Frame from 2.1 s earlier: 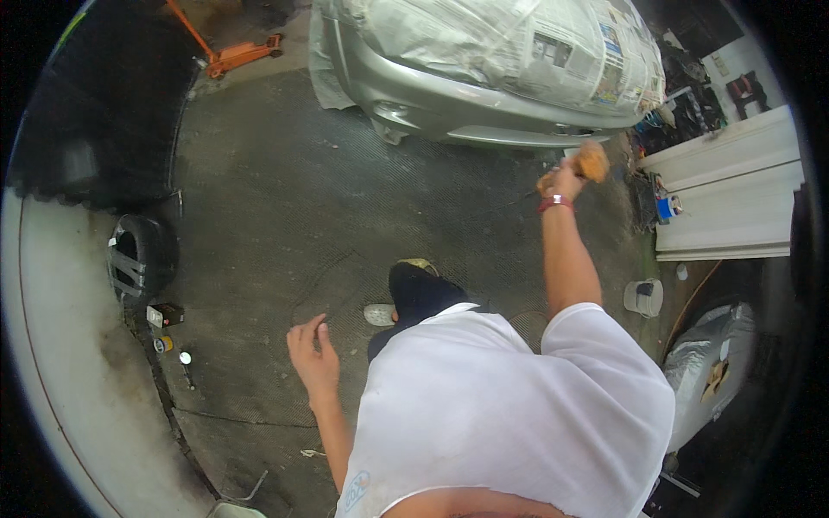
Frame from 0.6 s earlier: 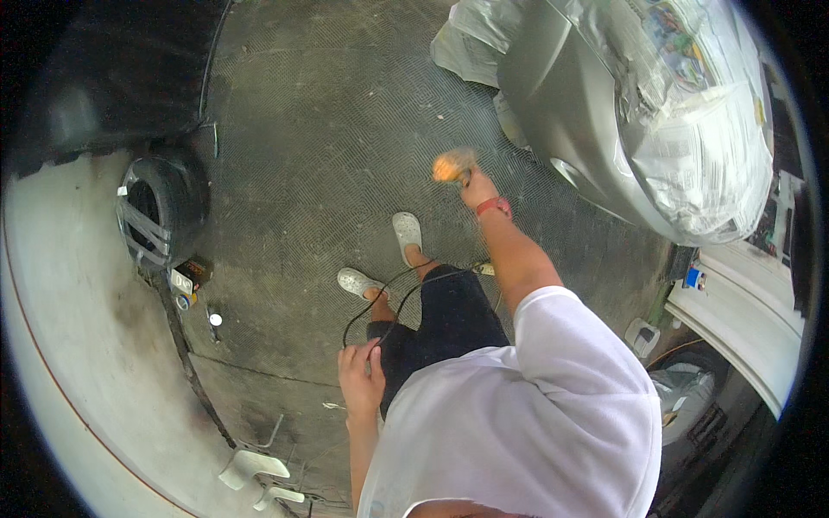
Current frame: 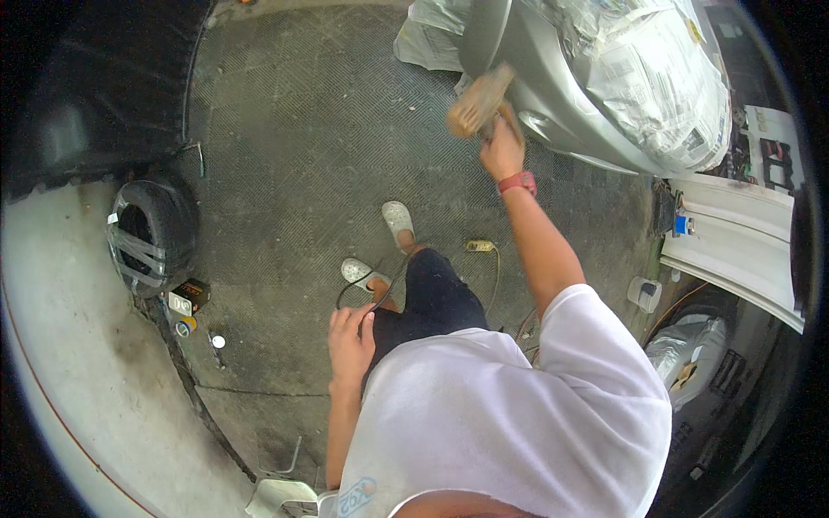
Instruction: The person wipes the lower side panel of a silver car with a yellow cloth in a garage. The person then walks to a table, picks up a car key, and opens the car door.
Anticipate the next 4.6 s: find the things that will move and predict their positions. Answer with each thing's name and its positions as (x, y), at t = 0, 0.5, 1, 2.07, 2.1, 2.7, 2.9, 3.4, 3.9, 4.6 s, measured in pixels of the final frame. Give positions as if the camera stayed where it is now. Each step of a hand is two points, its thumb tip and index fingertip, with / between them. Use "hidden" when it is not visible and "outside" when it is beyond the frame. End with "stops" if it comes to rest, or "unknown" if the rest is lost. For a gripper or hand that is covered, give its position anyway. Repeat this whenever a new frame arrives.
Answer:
orange heat gun: (479, 104) (556, 133) (544, 215) (534, 198) (518, 193) (444, 111) (500, 178) (546, 193) (586, 220) (589, 182)
black power cord: (356, 285) (350, 305) (367, 297) (399, 276) (397, 277) (413, 261) (419, 254) (419, 262) (416, 291) (420, 290)
left hand: (372, 316)/(371, 306) (367, 334)/(367, 325) (380, 330)/(380, 322) (423, 306)/(419, 299) (422, 308)/(419, 301) (434, 296)/(432, 288) (438, 292)/(437, 283) (416, 302)/(413, 294) (413, 330)/(411, 322) (411, 324)/(408, 315)
right hand: (487, 136)/(497, 113) (550, 170)/(571, 149) (537, 235)/(545, 225) (517, 207)/(529, 202) (507, 205)/(519, 198) (454, 129)/(451, 115) (510, 193)/(506, 186) (527, 197)/(531, 195) (571, 208)/(573, 209) (574, 188)/(574, 184)

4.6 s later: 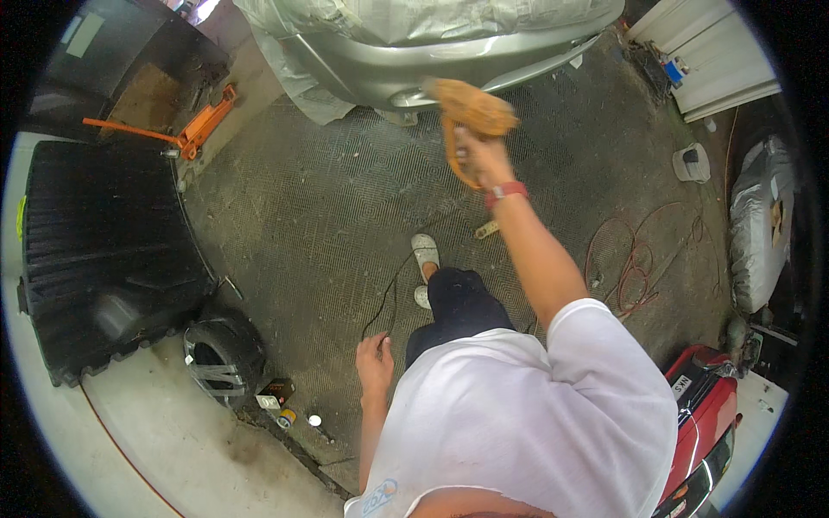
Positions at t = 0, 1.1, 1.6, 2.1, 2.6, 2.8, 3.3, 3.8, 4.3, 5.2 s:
orange heat gun: (471, 111) (234, 77) (299, 128) (329, 162) (275, 90) (321, 142) (314, 108) (360, 158) (292, 112) (495, 149)
black power cord: (383, 308) (293, 233) (261, 245) (271, 247) (271, 242) (274, 253) (279, 251) (285, 259) (318, 251) (372, 293)
left hand: (387, 341)/(384, 334) (273, 266)/(275, 261) (241, 266)/(247, 264) (245, 264)/(249, 266) (249, 253)/(254, 253) (251, 263)/(255, 263) (258, 264)/(262, 263) (263, 270)/(265, 270) (303, 271)/(305, 269) (367, 318)/(364, 315)
right hand: (458, 130)/(461, 125) (256, 96)/(254, 73) (312, 144)/(311, 135) (338, 174)/(342, 160) (285, 121)/(282, 96) (332, 167)/(333, 148) (319, 141)/(325, 117) (369, 184)/(372, 165) (313, 121)/(307, 108) (483, 163)/(497, 156)

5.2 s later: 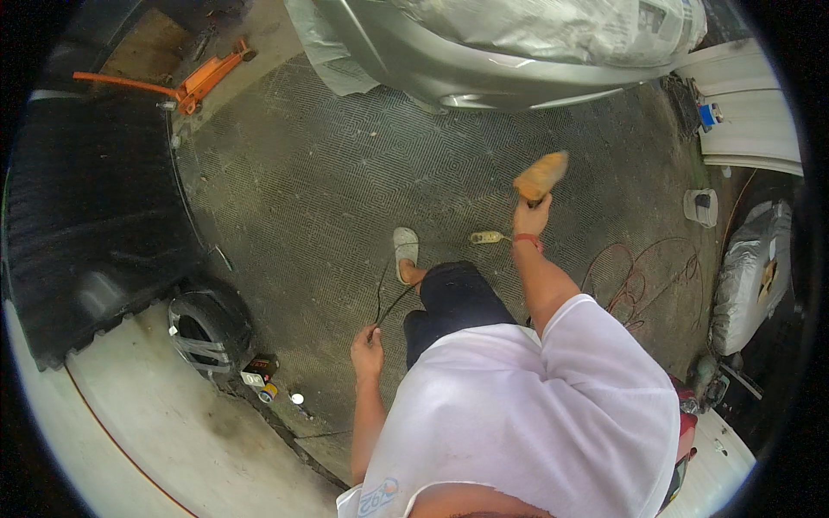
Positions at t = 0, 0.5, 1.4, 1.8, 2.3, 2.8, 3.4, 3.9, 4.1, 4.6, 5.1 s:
orange heat gun: (540, 177) (493, 175) (703, 110) (726, 89) (688, 125) (596, 164) (693, 116) (673, 107) (639, 127) (546, 163) (635, 135)
black power cord: (383, 304) (426, 343) (569, 277) (647, 220) (608, 277) (636, 318) (666, 246) (665, 241) (643, 285) (620, 290) (635, 272)
left hand: (376, 331)/(372, 325) (423, 376)/(415, 372) (572, 284)/(562, 278) (663, 232)/(655, 227) (614, 296)/(605, 295) (652, 328)/(644, 328) (671, 259)/(666, 257) (673, 262)/(668, 260) (663, 281)/(657, 280) (640, 304)/(632, 304) (655, 272)/(650, 269)
right hand: (525, 190)/(540, 185) (489, 200)/(490, 180) (703, 124)/(699, 118) (721, 91)/(720, 91) (682, 139)/(680, 133) (601, 187)/(591, 166) (689, 128)/(689, 119) (667, 117)/(665, 112) (638, 146)/(636, 136) (553, 181)/(547, 165) (642, 147)/(642, 133)

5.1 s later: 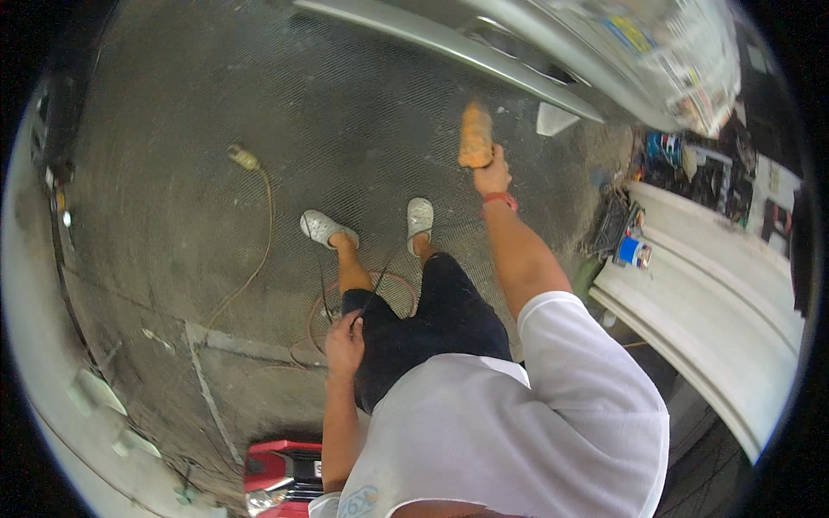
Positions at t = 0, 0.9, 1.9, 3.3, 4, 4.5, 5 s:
orange heat gun: (475, 136) (597, 180) (663, 189) (630, 171) (583, 187) (469, 169) (97, 381)
black power cord: (326, 295) (404, 278) (539, 260) (550, 251) (527, 343) (151, 351) (94, 375)
yellow extension cord with socket: (244, 158) (244, 158) (244, 158) (244, 158) (244, 158) (338, 225) (222, 272)
left hand: (359, 321)/(357, 312) (428, 323)/(419, 315) (572, 296)/(565, 291) (583, 297)/(576, 292) (554, 448)/(552, 444) (133, 507)/(114, 492) unknown
right hand: (474, 156)/(491, 144) (596, 213)/(592, 190) (663, 201)/(659, 191) (630, 173)/(625, 173) (589, 190)/(574, 187) (472, 170)/(452, 168) (99, 391)/(93, 372)

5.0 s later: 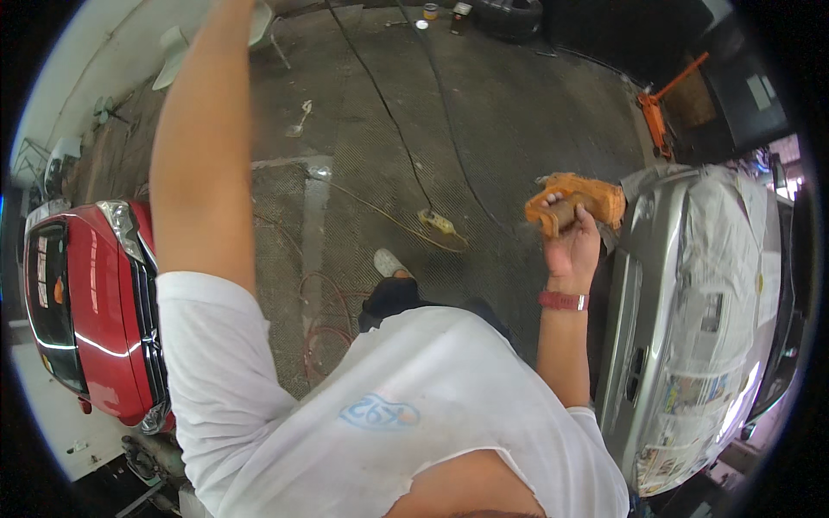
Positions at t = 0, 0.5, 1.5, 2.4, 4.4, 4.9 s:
orange heat gun: (578, 201) (429, 10) (460, 28) (445, 55) hidden hidden
black power cord: (440, 97) (329, 87) (330, 91) (373, 72) hidden hidden
yellow extension cord with socket: (437, 221) (307, 85) (289, 103) (289, 103) (289, 103) hidden
right hand: (580, 204)/(569, 188) (424, 14)/(416, 16) (441, 28)/(460, 37) (439, 62)/(441, 58) (408, 284)/(403, 302) (368, 254)/(356, 266)

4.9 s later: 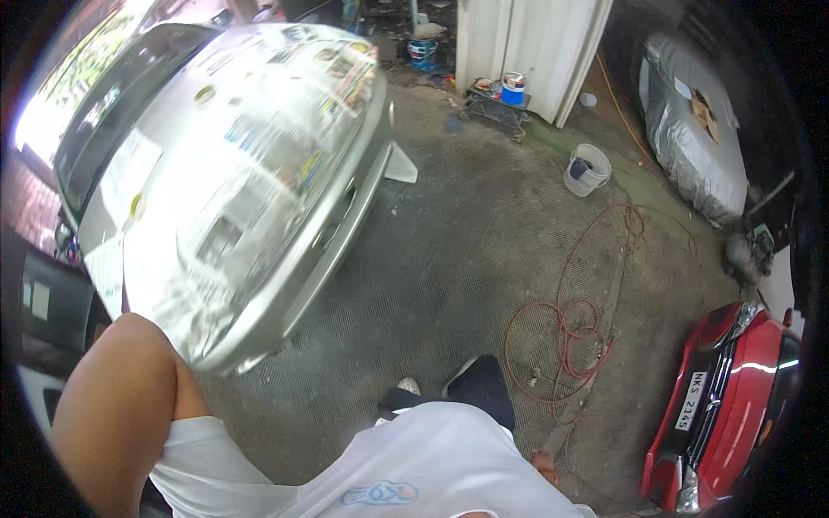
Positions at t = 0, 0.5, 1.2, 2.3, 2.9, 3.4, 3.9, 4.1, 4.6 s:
right hand: (525, 453)/(537, 444) (562, 277)/(569, 281) (553, 175)/(558, 181) (450, 58)/(452, 59) (411, 45)/(416, 47) (314, 29)/(315, 31) (325, 46)/(332, 48) (313, 50)/(320, 52) (260, 38)/(263, 38)

